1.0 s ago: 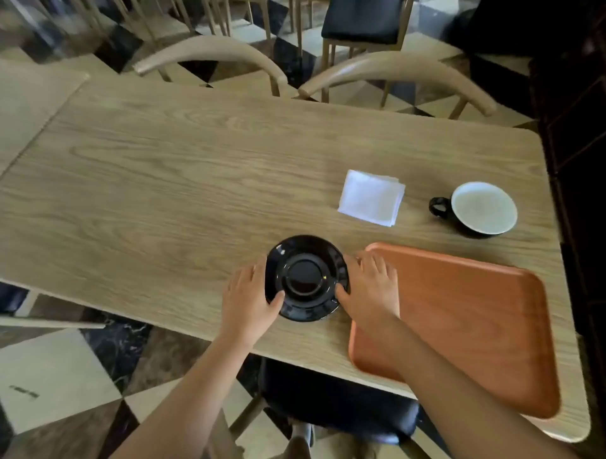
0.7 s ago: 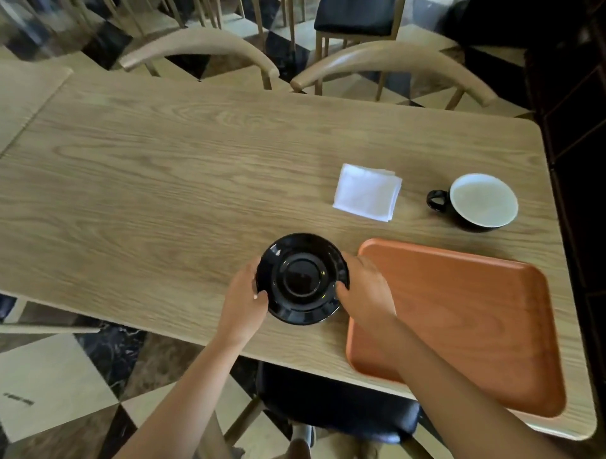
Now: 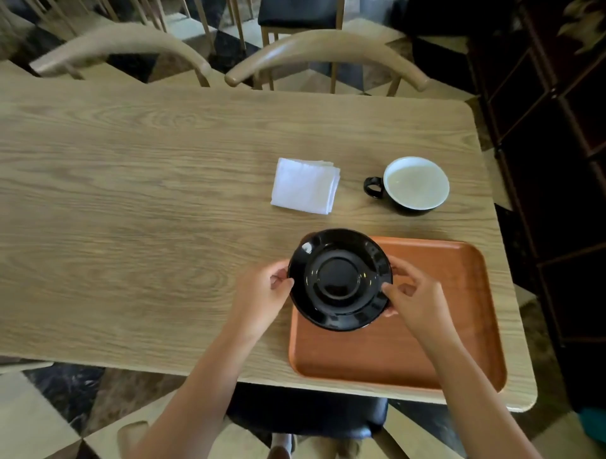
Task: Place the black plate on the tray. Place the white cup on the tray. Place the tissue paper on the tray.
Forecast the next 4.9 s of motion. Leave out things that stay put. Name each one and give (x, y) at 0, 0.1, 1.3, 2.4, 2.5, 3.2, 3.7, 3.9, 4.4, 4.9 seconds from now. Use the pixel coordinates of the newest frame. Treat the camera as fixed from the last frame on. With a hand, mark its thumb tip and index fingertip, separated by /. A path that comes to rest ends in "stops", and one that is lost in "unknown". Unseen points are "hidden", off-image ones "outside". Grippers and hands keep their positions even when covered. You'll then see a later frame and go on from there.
black cup with white interior: (416, 185) (416, 185) (416, 185) (463, 249) (464, 255) stops
left hand: (290, 278)/(298, 260) (291, 278)/(301, 260) (380, 210)/(391, 163) (438, 277)/(429, 258) (439, 282)/(431, 263) (434, 282)/(425, 262) (360, 252)/(352, 234) (297, 218)/(286, 204) (284, 185)/(280, 175) (286, 192)/(286, 186)
right hand: (385, 286)/(381, 256) (384, 285)/(378, 257) (431, 222)/(429, 192) (493, 282)/(486, 270) (491, 288)/(486, 278) (491, 287)/(486, 277) (411, 243)/(414, 235) (352, 209)/(353, 180) (328, 200)/(328, 178) (327, 193)/(328, 183)

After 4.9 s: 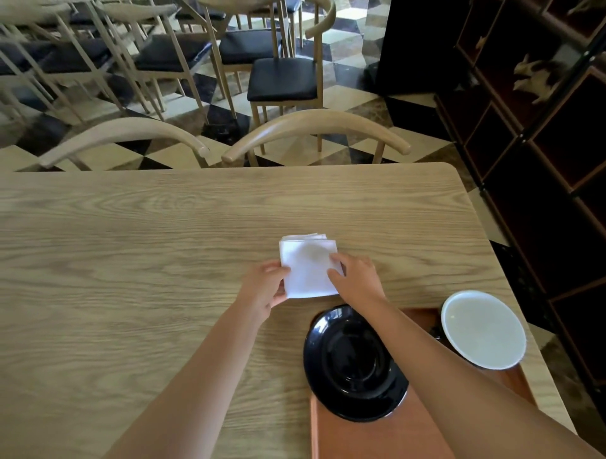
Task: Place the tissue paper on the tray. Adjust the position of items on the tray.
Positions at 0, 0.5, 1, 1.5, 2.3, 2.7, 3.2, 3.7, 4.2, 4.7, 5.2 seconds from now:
black saucer plate: (355, 362) (355, 362) (355, 362) (355, 362) (355, 362) (362, 366) (374, 406) (393, 413) stops
black cup with white interior: (482, 330) (482, 330) (482, 330) (482, 330) (482, 330) (482, 330) (482, 330) (482, 330) (478, 328) (467, 334) (459, 337)
folded white tissue paper: (310, 267) (369, 320) (498, 442) (489, 437) (507, 448) stops
left hand: (291, 271)/(291, 266) (331, 321)/(344, 313) (449, 456)/(456, 435) outside/(449, 441) outside/(406, 410) outside/(356, 410) outside/(364, 446) outside/(381, 412) (452, 334)/(440, 328) (440, 339)/(429, 325) (434, 351)/(414, 320)
right hand: (332, 268)/(331, 255) (401, 310)/(400, 282) (525, 452)/(521, 429) outside/(510, 425) (445, 442)/(426, 405) (408, 438)/(393, 401) outside/(401, 433) (430, 450)/(415, 411) (519, 335)/(505, 299) (512, 343)/(492, 307) (514, 356)/(509, 318)

